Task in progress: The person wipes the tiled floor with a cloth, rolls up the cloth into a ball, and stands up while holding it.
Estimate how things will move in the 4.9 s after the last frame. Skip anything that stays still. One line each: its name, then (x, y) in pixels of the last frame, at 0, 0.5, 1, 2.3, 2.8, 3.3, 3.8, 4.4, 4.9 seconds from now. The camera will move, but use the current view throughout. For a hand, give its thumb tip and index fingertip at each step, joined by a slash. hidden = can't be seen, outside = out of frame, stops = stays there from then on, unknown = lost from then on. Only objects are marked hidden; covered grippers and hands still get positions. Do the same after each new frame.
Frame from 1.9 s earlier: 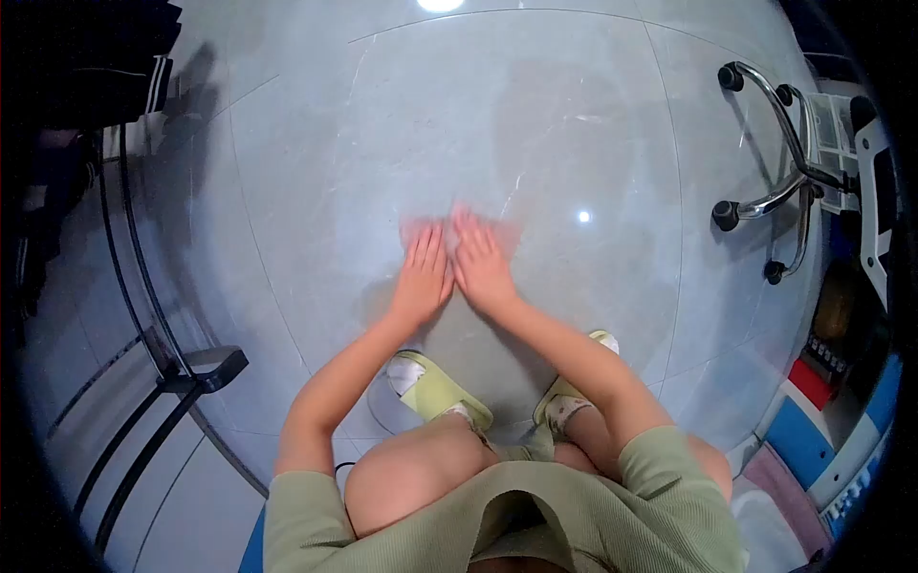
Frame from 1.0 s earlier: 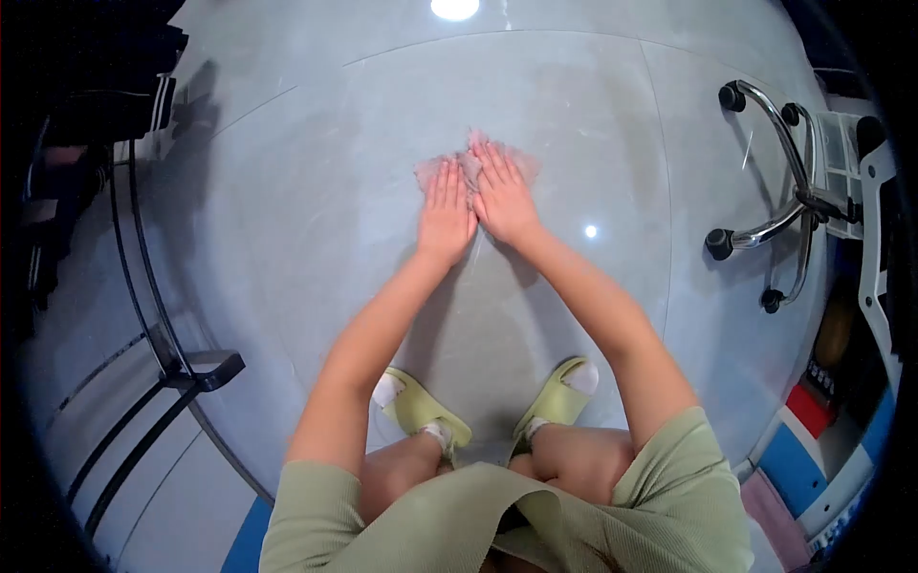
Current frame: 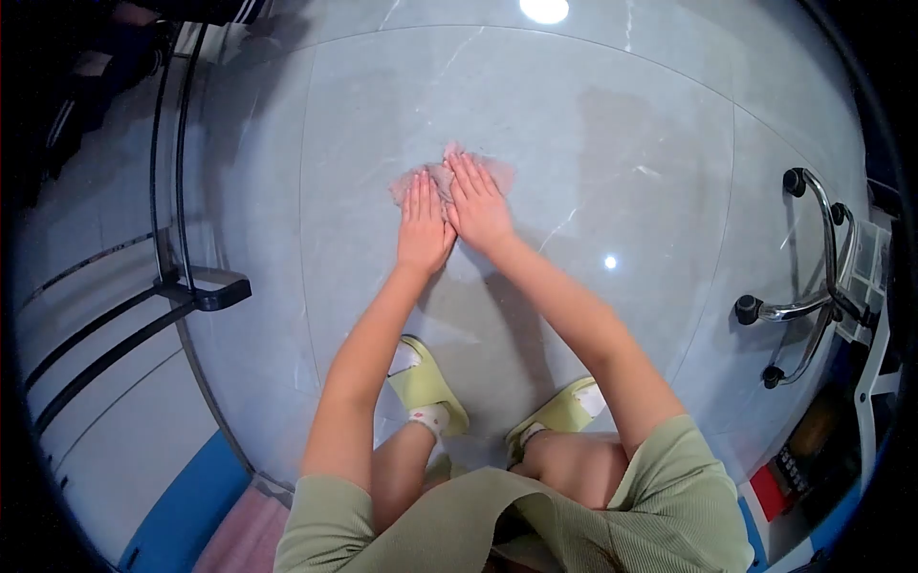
pink cloth: (446, 185) (487, 306) (607, 272) (678, 235) (541, 198) (668, 248) (692, 157) (559, 218) (512, 212)
left hand: (449, 217)/(429, 181) (489, 343)/(481, 304) (593, 302)/(598, 266) (662, 273)/(668, 236) (550, 254)/(530, 219) (645, 271)/(661, 233) (681, 194)/(686, 155) (568, 271)/(548, 236) (502, 232)/(475, 197)
right hand: (450, 206)/(453, 175) (499, 333)/(496, 303) (603, 291)/(616, 261) (682, 219)/(709, 206) (530, 199)/(538, 156) (679, 243)/(708, 238) (696, 148)/(715, 129) (560, 223)/(567, 180) (508, 227)/(535, 184)

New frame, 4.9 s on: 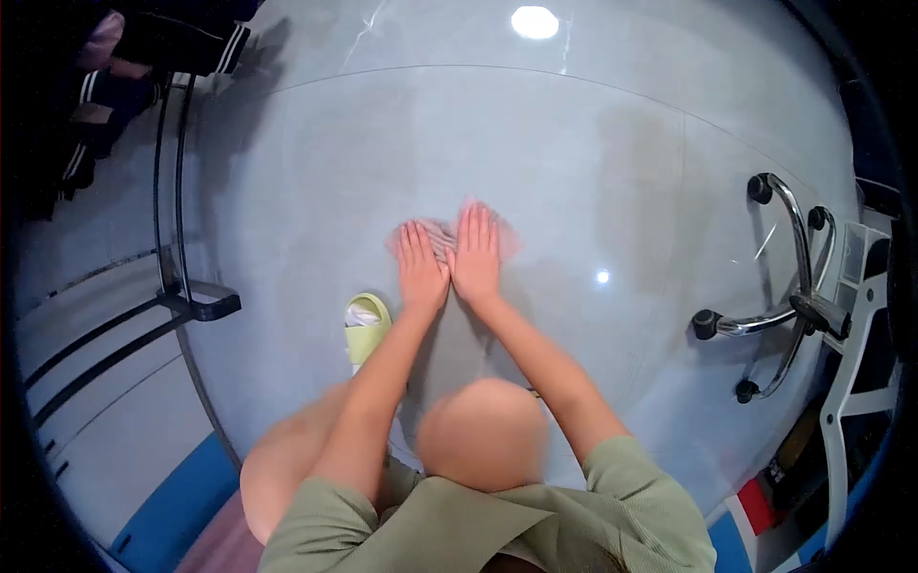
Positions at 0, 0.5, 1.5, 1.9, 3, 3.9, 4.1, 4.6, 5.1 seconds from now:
pink cloth: (449, 238) (445, 153) (438, 207) (443, 146) (359, 166) (290, 218) (295, 174) (372, 116) (292, 135)
left hand: (442, 255)/(417, 226) (436, 172)/(437, 137) (427, 232)/(429, 192) (444, 173)/(437, 134) (367, 185)/(350, 155) (304, 238)/(278, 229) (320, 198)/(296, 190) (398, 152)/(370, 129) (318, 149)/(292, 143)
right hand: (447, 251)/(468, 212) (440, 172)/(455, 136) (432, 232)/(445, 197) (449, 167)/(450, 132) (365, 178)/(359, 148) (292, 234)/(274, 213) (294, 183)/(277, 164) (375, 122)/(359, 100) (294, 140)/(278, 122)

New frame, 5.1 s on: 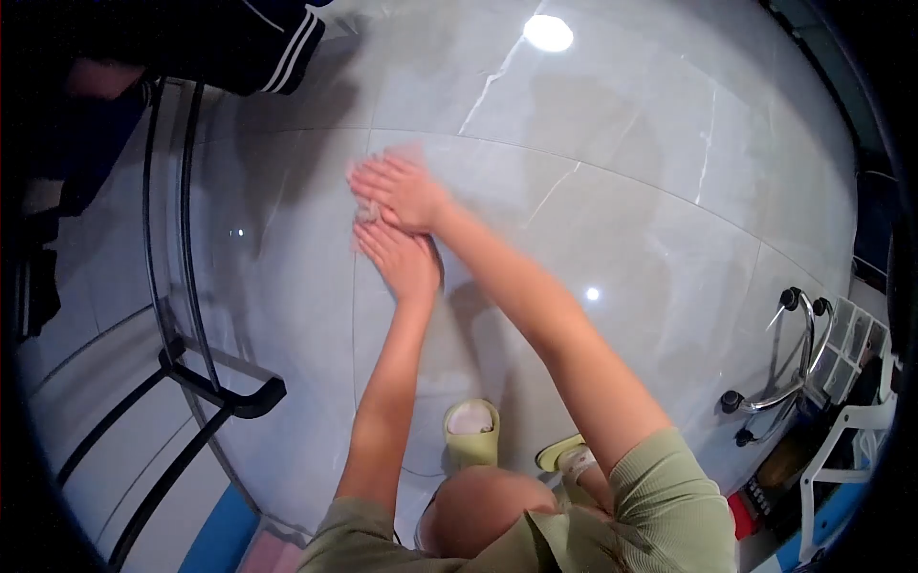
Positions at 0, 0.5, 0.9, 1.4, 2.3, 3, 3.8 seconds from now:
pink cloth: (377, 205) (529, 146) (507, 178) (504, 296) (631, 179) (591, 260) (596, 296)
left hand: (417, 232)/(377, 217) (536, 193)/(516, 153) (511, 226)/(492, 188) (491, 322)/(485, 284) (617, 190)/(619, 149) (577, 290)/(583, 252) (576, 330)/(580, 294)
right hand: (379, 212)/(354, 181) (534, 148)/(540, 111) (508, 185)/(517, 145) (507, 313)/(523, 278) (632, 187)/(658, 166) (588, 282)/(604, 246) (601, 323)/(608, 288)

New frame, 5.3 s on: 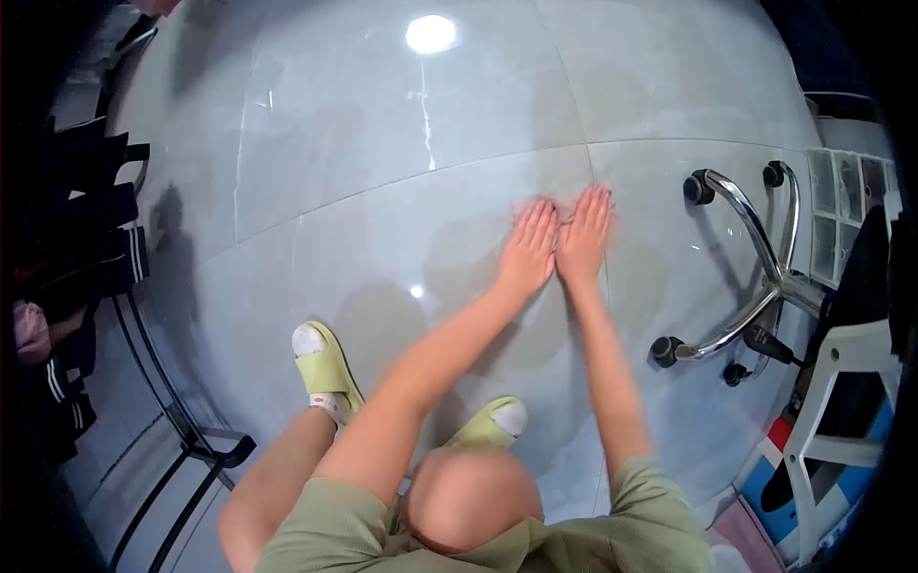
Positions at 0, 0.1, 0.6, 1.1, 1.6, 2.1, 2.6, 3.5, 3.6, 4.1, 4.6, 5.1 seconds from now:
pink cloth: (564, 219) (560, 191) (391, 188) (465, 208) (376, 206) (345, 242) (348, 222) (356, 188) (355, 186) (357, 84) (343, 197) (289, 161)
left hand: (554, 254)/(553, 212) (553, 234)/(548, 192) (416, 230)/(386, 209) (472, 255)/(451, 219) (379, 253)/(370, 219) (339, 270)/(318, 235) (342, 245)/(328, 206) (343, 220)/(334, 179) (344, 218)/(333, 178) (351, 110)/(340, 77) (337, 228)/(324, 194) (314, 187)/(297, 177)
right hand: (566, 221)/(591, 189) (562, 198)/(582, 162) (397, 198)/(384, 159) (468, 218)/(473, 177) (377, 221)/(367, 179) (351, 254)/(363, 218) (349, 239)/(361, 201) (364, 201)/(382, 164) (361, 200)/(378, 163) (359, 94)/(376, 61) (345, 215)/(355, 175) (290, 166)/(271, 145)

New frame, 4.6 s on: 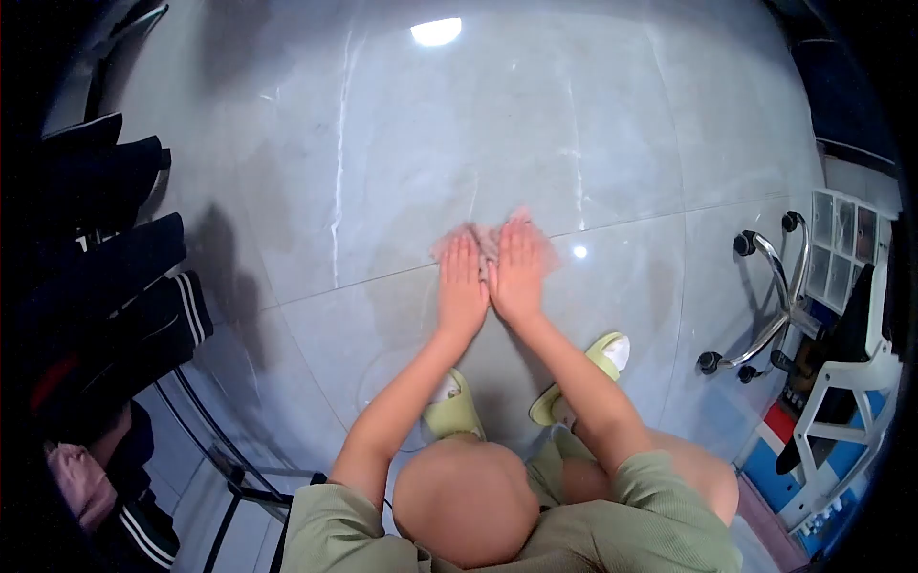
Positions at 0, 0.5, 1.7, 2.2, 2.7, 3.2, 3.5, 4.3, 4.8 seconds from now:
pink cloth: (491, 246) (419, 198) (311, 196) (383, 177) (280, 188) (429, 115) (391, 161) (512, 195) (506, 94)
left hand: (483, 279)/(469, 242) (450, 230)/(421, 215) (342, 212)/(313, 206) (408, 203)/(379, 186) (309, 205)/(276, 202) (463, 162)/(427, 135) (424, 205)/(387, 182) (502, 218)/(487, 173) (499, 116)/(480, 79)
right hand: (491, 265)/(507, 226) (431, 208)/(402, 178) (317, 203)/(292, 180) (391, 191)/(366, 162) (278, 186)/(257, 165) (435, 122)/(425, 85) (388, 169)/(371, 131) (519, 209)/(540, 175) (513, 109)/(520, 75)

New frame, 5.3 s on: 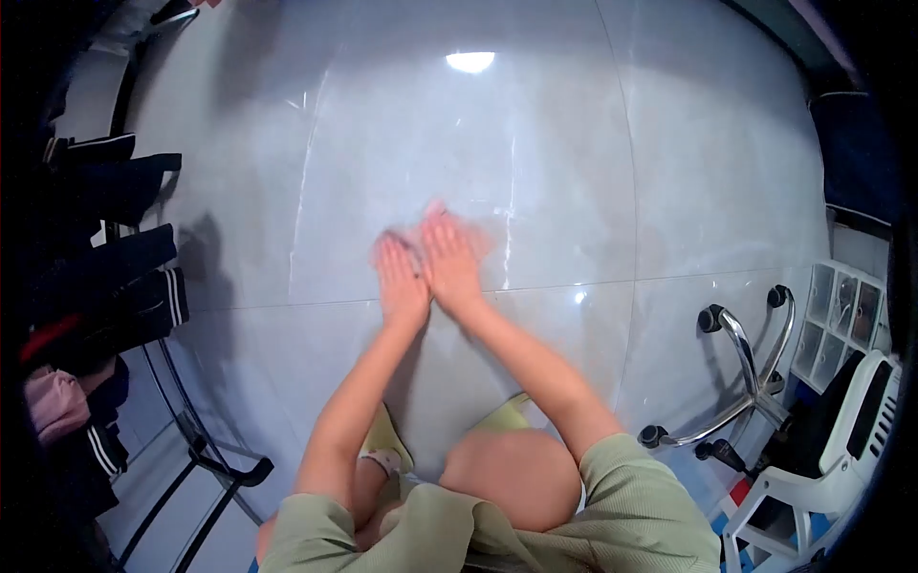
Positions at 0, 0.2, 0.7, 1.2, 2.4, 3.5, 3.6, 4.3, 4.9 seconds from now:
pink cloth: (423, 246) (416, 325) (497, 309) (471, 189) (435, 213) (585, 247) (579, 229) (430, 216) (442, 148)
left hand: (421, 268)/(397, 244) (418, 345)/(402, 321) (482, 327)/(485, 294) (462, 211)/(452, 177) (425, 239)/(412, 203) (562, 281)/(566, 240) (562, 264)/(564, 223) (401, 248)/(409, 207) (426, 164)/(433, 129)
right hand: (424, 261)/(430, 225) (424, 338)/(417, 304) (494, 328)/(506, 294) (473, 205)/(482, 168) (437, 232)/(444, 194) (582, 248)/(618, 221) (569, 222)/(601, 194) (433, 220)/(460, 184) (438, 158)/(462, 134)

